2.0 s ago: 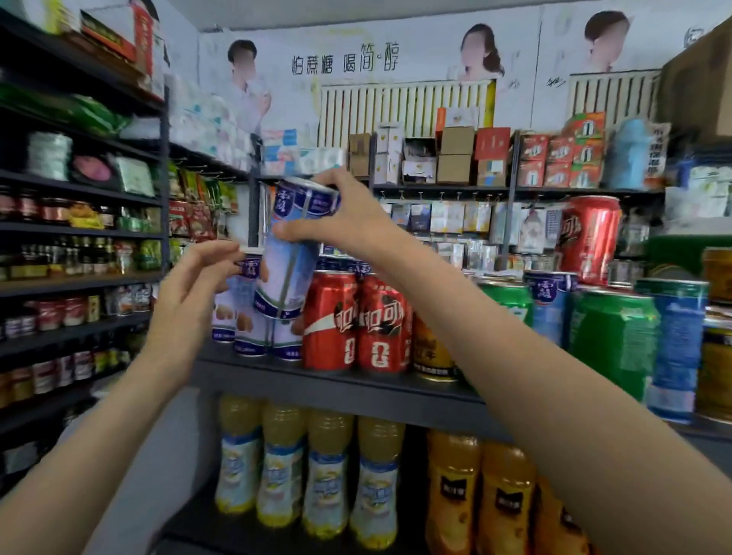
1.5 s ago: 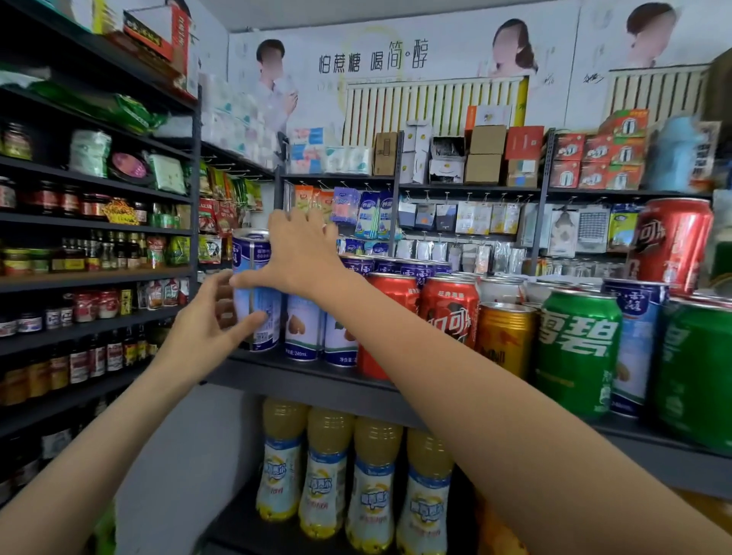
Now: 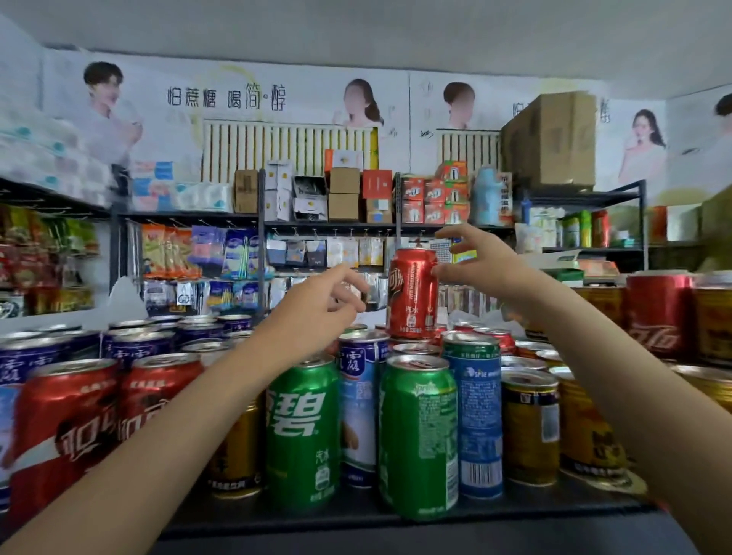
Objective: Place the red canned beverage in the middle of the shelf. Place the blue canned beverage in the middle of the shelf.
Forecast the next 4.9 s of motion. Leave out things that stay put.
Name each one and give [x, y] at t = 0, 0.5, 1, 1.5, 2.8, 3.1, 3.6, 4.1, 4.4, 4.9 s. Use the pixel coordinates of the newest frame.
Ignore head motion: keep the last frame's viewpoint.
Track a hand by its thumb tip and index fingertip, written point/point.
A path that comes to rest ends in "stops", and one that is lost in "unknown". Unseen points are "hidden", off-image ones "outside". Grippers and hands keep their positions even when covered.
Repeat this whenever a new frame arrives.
tall blue lemon drink can: [476, 414] [476, 414] [476, 414] [482, 419] [248, 309] outside [215, 384] [495, 372] [466, 409] [453, 455]
left hand: [360, 302]/[375, 290] [358, 307]/[362, 306] [373, 314]/[386, 317] [440, 349]/[441, 333] [264, 255]/[256, 214] outside [141, 413]/[144, 341] [447, 403]/[434, 327] [486, 428]/[461, 342] [576, 334]/[578, 305]
right hand: [428, 265]/[431, 231] [364, 319]/[363, 301] [444, 328]/[442, 323] [458, 382]/[444, 333] [180, 293]/[246, 171] outside [124, 398]/[186, 295] [454, 372]/[481, 295] [449, 406]/[473, 340] [611, 291]/[598, 290]

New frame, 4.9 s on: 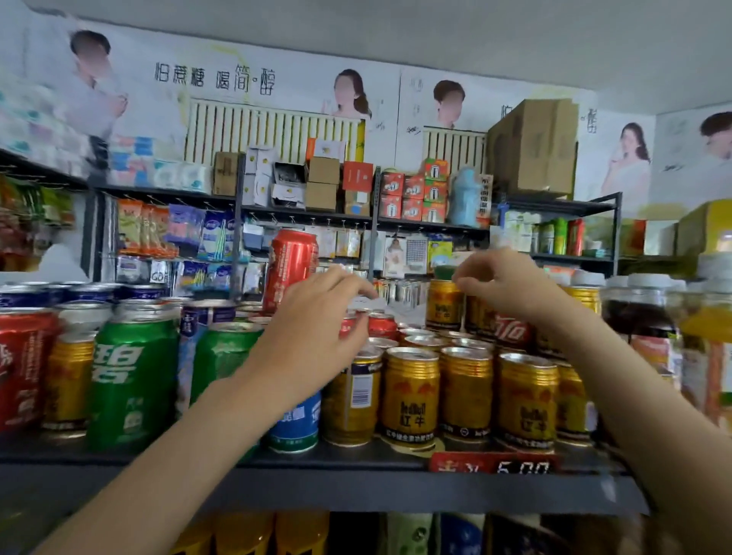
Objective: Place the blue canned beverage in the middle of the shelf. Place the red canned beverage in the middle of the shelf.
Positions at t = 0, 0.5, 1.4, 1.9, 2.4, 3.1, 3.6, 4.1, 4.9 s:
red classic Coca-Cola can: [514, 328] [514, 328] [514, 328] [520, 306] [510, 205] [451, 268] [419, 289] [449, 326] [368, 399]
left hand: [374, 307]/[386, 283] [356, 333]/[367, 338] [382, 318]/[398, 326] [436, 307]/[451, 312] [460, 221]/[462, 258] [418, 282]/[405, 264] [407, 379]/[410, 334] [364, 378]/[359, 344] [327, 366]/[322, 289]
right hand: [452, 278]/[447, 278] [388, 336]/[382, 333] [432, 337]/[426, 339] [498, 281]/[524, 264] [490, 195]/[529, 150] [421, 260]/[451, 208] [396, 280]/[428, 244] [427, 310]/[438, 258] [339, 391]/[373, 331]

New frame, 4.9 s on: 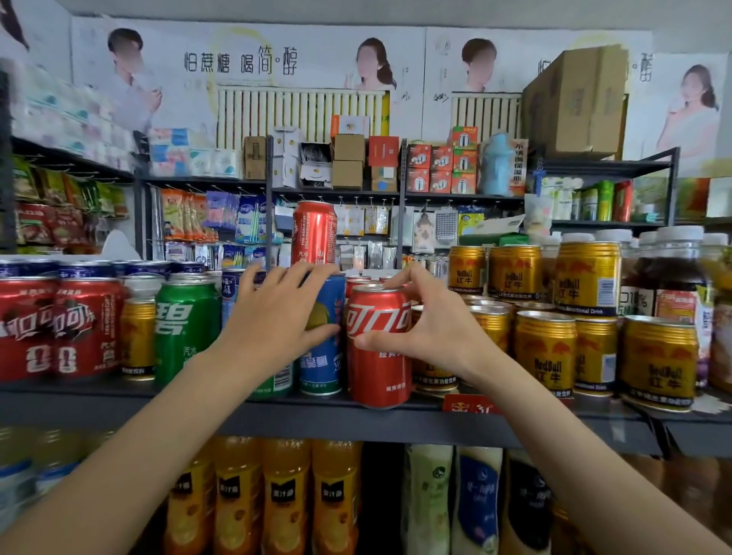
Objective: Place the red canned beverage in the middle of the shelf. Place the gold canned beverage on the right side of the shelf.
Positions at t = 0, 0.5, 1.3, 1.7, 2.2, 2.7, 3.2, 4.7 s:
red classic Coca-Cola can: [380, 346] [354, 348] [362, 345] [352, 344] [344, 342] [348, 342] [343, 341] [360, 338]
left hand: [346, 322]/[340, 254] [319, 335]/[315, 262] [319, 337]/[304, 275] [320, 333]/[306, 271] [305, 324]/[277, 260] [284, 334]/[240, 266] [286, 336]/[228, 267] [488, 334]/[496, 309]
right hand: [354, 339]/[386, 288] [330, 344]/[360, 292] [336, 336]/[383, 293] [326, 330]/[366, 283] [307, 356]/[367, 271] [313, 351]/[367, 276] [307, 346]/[354, 272] [526, 346]/[554, 312]

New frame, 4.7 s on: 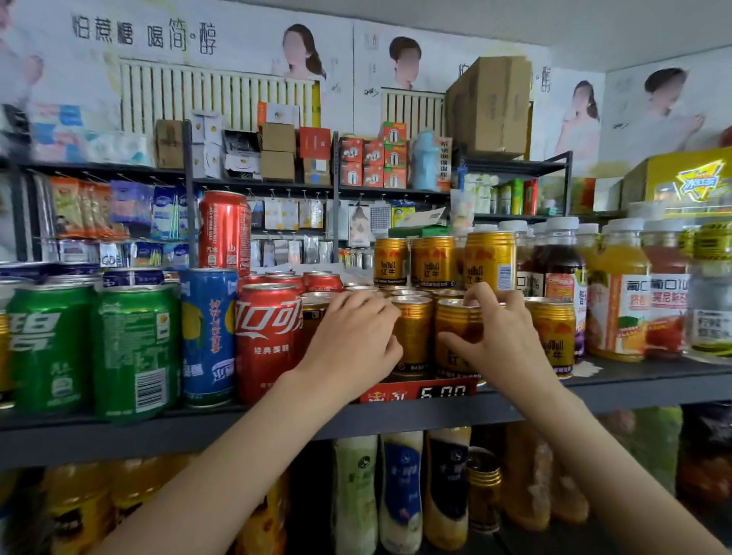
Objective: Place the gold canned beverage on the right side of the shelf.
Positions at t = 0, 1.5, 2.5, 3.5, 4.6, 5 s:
gold Red Bull can: [489, 261] [489, 261] [490, 262] [405, 257] [398, 263] [398, 263]
gold Red Bull can: [391, 262] [362, 264] [370, 253] [370, 253] [369, 261] [364, 260]
left hand: [401, 323]/[410, 297] [337, 296]/[330, 300] [406, 297]/[416, 300] [368, 274]/[372, 259] [322, 263]/[335, 263] [305, 273]/[332, 268]
right hand: [437, 331]/[461, 297] [345, 253]/[367, 233] [466, 257]/[495, 225] [388, 260]/[403, 231] [349, 250]/[355, 231] [348, 252]/[356, 231]

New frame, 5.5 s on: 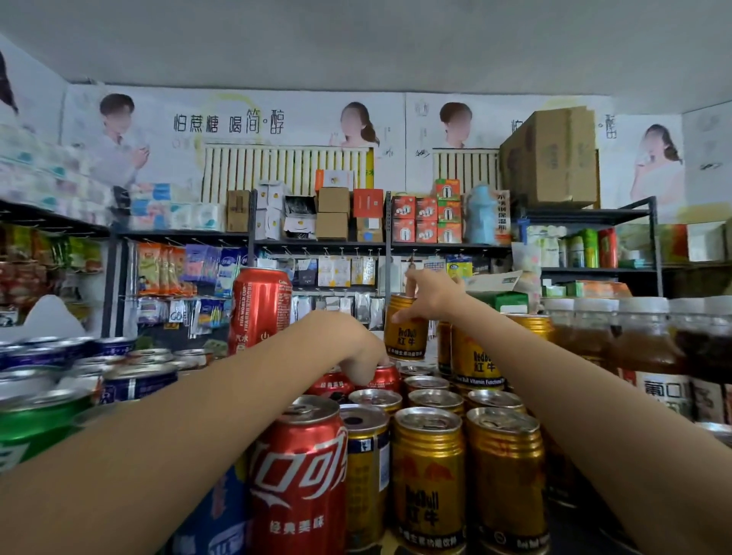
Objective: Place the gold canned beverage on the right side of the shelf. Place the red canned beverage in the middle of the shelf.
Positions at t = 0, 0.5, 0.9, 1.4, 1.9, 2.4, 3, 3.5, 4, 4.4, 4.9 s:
tall blue lemon drink can: [215, 517] [215, 517] [215, 517] [215, 517] [215, 517] [215, 517] [215, 517] [215, 517] [215, 517] [215, 517] [230, 487]
red classic Coca-Cola can: [299, 483] [299, 483] [299, 483] [299, 483] [299, 483] [304, 475] [329, 320] stops
green Sprite can: [93, 517] [93, 517] [93, 517] [93, 517] [93, 517] [93, 517] [93, 517] [93, 517] [93, 517] [93, 517] [77, 538]
gold Red Bull can: [406, 328] [415, 341] stops
left hand: [356, 368]/[385, 366] [367, 367]/[398, 351] [366, 367]/[407, 351] [364, 367]/[406, 356] [348, 375]/[354, 377] [279, 364]/[292, 366] [282, 306]/[297, 277] [281, 315]/[301, 281] [262, 314]/[285, 285] [227, 329]/[240, 328] [165, 458]/[195, 398]
right hand: [386, 316]/[409, 295] [389, 331]/[407, 304] [409, 338]/[400, 297] [419, 324]/[405, 300] [377, 355]/[380, 334] [289, 451]/[317, 378] [303, 296]/[338, 267] [299, 295]/[336, 267] [306, 318]/[337, 269] [213, 332]/[248, 312] [192, 444]/[236, 379]

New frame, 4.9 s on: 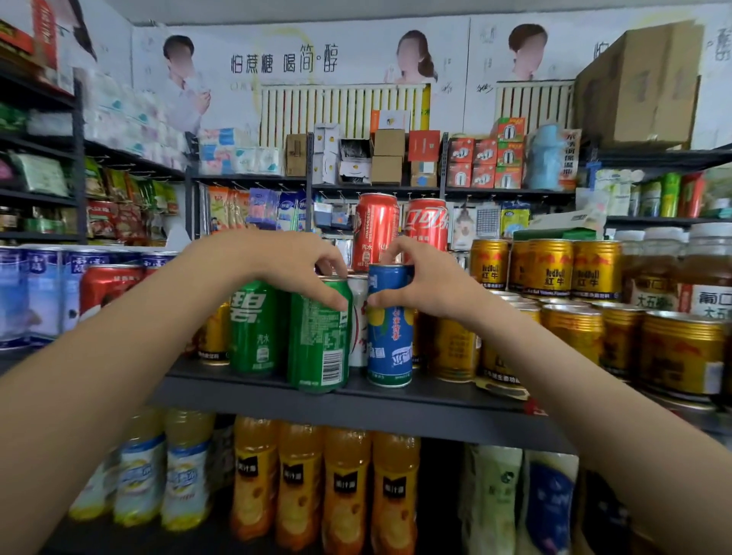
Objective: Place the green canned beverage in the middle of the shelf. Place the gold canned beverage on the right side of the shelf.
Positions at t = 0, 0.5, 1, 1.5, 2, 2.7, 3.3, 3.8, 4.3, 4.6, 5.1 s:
tall blue lemon drink can: [390, 325] [397, 326] [395, 342] stops
green Sprite can: [320, 334] [332, 323] [348, 335] [354, 331] stops
green Sprite can: [258, 326] [258, 326] [258, 326] [258, 326] [240, 323] [219, 320] [239, 315] [228, 324] [225, 313] stops
gold Red Bull can: [214, 336] [214, 336] [214, 336] [214, 336] [214, 336] [214, 336] [211, 332] [147, 290] [131, 252] [334, 200] [627, 219]
left hand: [352, 304]/[352, 278] [358, 296]/[363, 263] [366, 312]/[376, 272] [320, 252]/[315, 230] [299, 300]/[307, 260] [206, 289]/[221, 273] [232, 316]/[228, 284] [169, 267]/[134, 231] [149, 212]/[113, 168] [376, 168]/[337, 104] [551, 232]/[542, 210]
right hand: [363, 300]/[383, 265] [367, 286]/[371, 248] [342, 330]/[355, 250] [341, 348]/[348, 264] [332, 347]/[367, 261] [205, 327]/[246, 269] [226, 314]/[257, 256] [201, 325]/[232, 262] [108, 308]/[182, 231] [303, 235]/[373, 131] [597, 240]/[636, 170]

